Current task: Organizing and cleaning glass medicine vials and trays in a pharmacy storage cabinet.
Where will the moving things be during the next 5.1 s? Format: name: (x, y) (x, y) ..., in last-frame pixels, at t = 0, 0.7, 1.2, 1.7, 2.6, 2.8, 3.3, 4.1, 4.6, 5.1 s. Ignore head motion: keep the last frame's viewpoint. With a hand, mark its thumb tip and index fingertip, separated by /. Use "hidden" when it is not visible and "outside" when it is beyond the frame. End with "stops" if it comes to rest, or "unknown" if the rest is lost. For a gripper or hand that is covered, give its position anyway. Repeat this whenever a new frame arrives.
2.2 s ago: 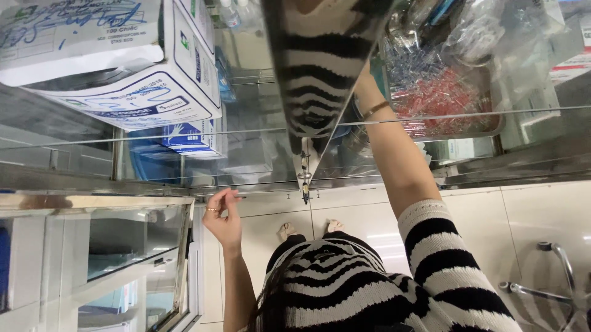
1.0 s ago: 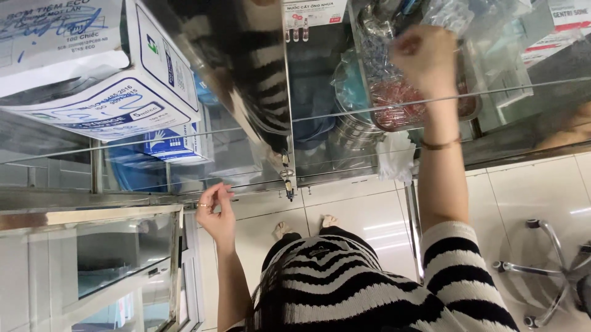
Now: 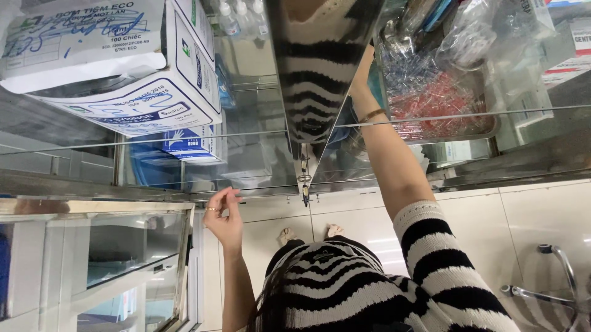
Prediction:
small clear ampoule with red print: hidden hidden (446, 68) (350, 51) hidden hidden hidden hidden hidden hidden
left hand: (231, 193)/(230, 189) (243, 185)/(243, 181) (244, 186)/(243, 181) (239, 190)/(239, 187) (233, 193)/(232, 188) (233, 191)/(232, 185) (227, 192)/(227, 188) stops
right hand: (350, 39)/(346, 46) (443, 86)/(444, 79) (443, 66)/(451, 63) (347, 54)/(352, 49) (364, 46)/(365, 36) (361, 42)/(382, 19) (317, 25)/(321, 4) (315, 21)/(317, 13) (323, 23)/(326, 14) (321, 25)/(325, 13)

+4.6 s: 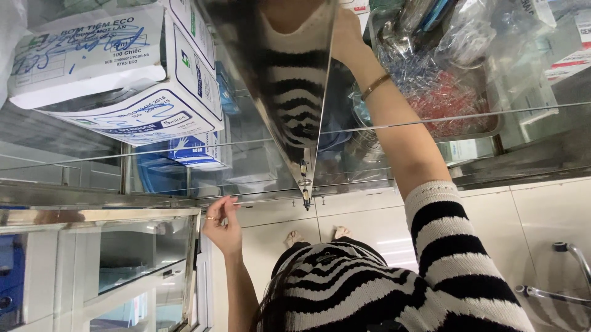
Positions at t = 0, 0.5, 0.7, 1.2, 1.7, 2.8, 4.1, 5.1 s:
small clear ampoule with red print: hidden hidden hidden hidden hidden hidden (418, 105) (357, 36)
left hand: (229, 202)/(228, 197) (229, 202)/(228, 197) (229, 202)/(228, 198) (230, 202)/(229, 197) (231, 202)/(229, 198) (231, 202)/(230, 197) (258, 188)/(257, 183) (242, 211)/(241, 206)
right hand: (322, 27)/(324, 19) (320, 30)/(323, 18) (333, 36)/(340, 12) (339, 31)/(342, 15) (343, 35)/(346, 20) (345, 35)/(362, 23) (418, 119)/(419, 105) (358, 46)/(360, 39)

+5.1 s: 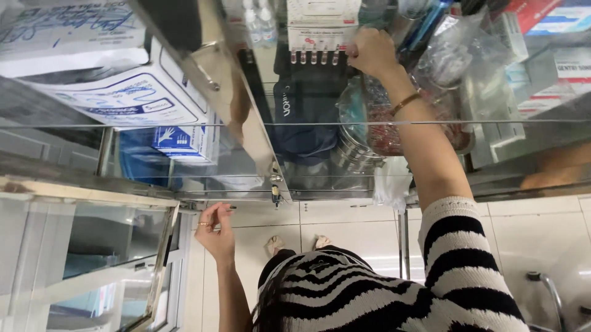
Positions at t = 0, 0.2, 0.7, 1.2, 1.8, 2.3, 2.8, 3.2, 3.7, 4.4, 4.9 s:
small clear ampoule with red print: hidden hidden hidden hidden hidden (380, 111) (309, 81) (297, 70) stops
small clear ampoule with red print: hidden hidden hidden hidden hidden hidden hidden hidden hidden (419, 103) (374, 87)
left hand: (223, 208)/(222, 204) (221, 208)/(220, 203) (223, 207)/(222, 201) (222, 207)/(220, 202) (242, 201)/(241, 197) (252, 209)/(251, 204) (248, 164)/(245, 159) (257, 149)/(255, 145) (256, 151)/(254, 146) (261, 160)/(253, 147) (256, 153)/(248, 144)
right hand: (350, 59)/(352, 53) (348, 65)/(350, 56) (346, 66)/(352, 57) (346, 67)/(356, 53) (400, 116)/(401, 107) (384, 120)/(385, 112) (306, 84)/(306, 78) (294, 75)/(299, 70) (290, 70)/(297, 67) (416, 108)/(417, 101) (374, 89)/(381, 81)

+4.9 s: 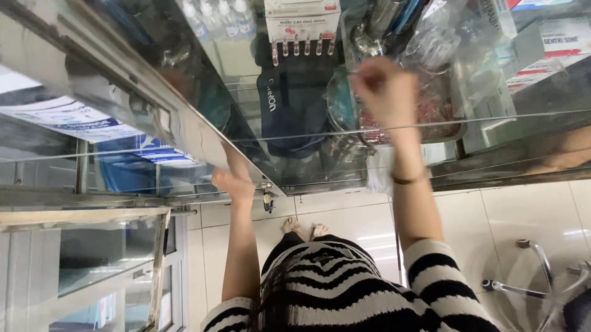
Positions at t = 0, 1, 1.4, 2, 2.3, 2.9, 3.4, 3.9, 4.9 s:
small clear ampoule with red print: (353, 77) (283, 60) stops
small clear ampoule with red print: hidden hidden hidden hidden (383, 106) (377, 90) (297, 62) (294, 58) (293, 58)
left hand: (238, 155)/(229, 146) (249, 151)/(236, 149) (250, 152)/(238, 151) (239, 170)/(234, 175) (243, 168)/(237, 174) (241, 164)/(235, 167) (247, 152)/(239, 156) (251, 150)/(240, 151) (242, 169)/(235, 172)
right hand: (353, 79)/(360, 70) (283, 64)/(287, 59) (282, 64)/(288, 61) (341, 86)/(342, 78) (382, 116)/(382, 109) (372, 95)/(376, 89) (298, 63)/(299, 60) (293, 64)/(297, 59) (382, 87)/(387, 83)

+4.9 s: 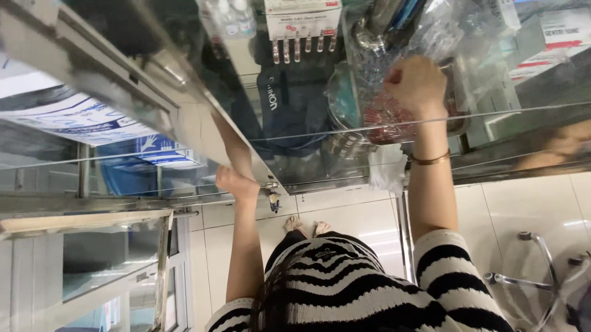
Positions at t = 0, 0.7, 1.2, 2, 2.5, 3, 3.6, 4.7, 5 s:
small clear ampoule with red print: hidden (378, 110) (313, 71) (301, 61) stops
small clear ampoule with red print: hidden hidden hidden hidden hidden (367, 114) (336, 69) (316, 58) (316, 59)
left hand: (243, 171)/(236, 174) (240, 159)/(224, 146) (238, 165)/(235, 171) (249, 153)/(240, 156) (245, 163)/(239, 166) (238, 157)/(226, 146) (241, 168)/(236, 176) (242, 172)/(235, 181) (242, 168)/(233, 158)
right hand: (382, 86)/(387, 82) (378, 115)/(379, 110) (315, 70)/(316, 63) (299, 63)/(303, 58) (308, 72)/(314, 70) (369, 121)/(369, 113) (334, 68)/(343, 63) (311, 64)/(321, 62) (317, 68)/(325, 60)

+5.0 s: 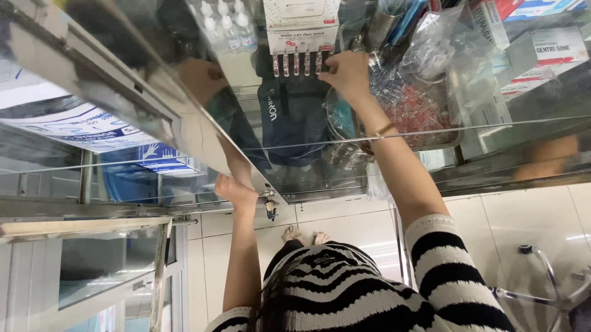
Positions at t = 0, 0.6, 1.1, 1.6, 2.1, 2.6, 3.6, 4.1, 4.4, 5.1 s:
small clear ampoule with red print: hidden (370, 129) (368, 100) (330, 71) stops
small clear ampoule with red print: hidden hidden hidden hidden hidden hidden (374, 117) (278, 87) (285, 89) (276, 84)
left hand: (244, 174)/(235, 165) (234, 166)/(234, 165) (235, 164)/(234, 161) (240, 173)/(239, 172) (241, 176)/(237, 182) (243, 172)/(239, 171) (239, 165)/(230, 157) (247, 167)/(241, 165) (253, 162)/(243, 164) (255, 162)/(242, 163)
right hand: (319, 78)/(327, 70) (372, 133)/(374, 125) (367, 103)/(367, 96) (330, 71)/(336, 66) (329, 69)/(334, 66) (331, 75)/(334, 70) (371, 117)/(376, 112) (279, 90)/(284, 84) (280, 92)/(289, 88) (273, 88)/(279, 85)

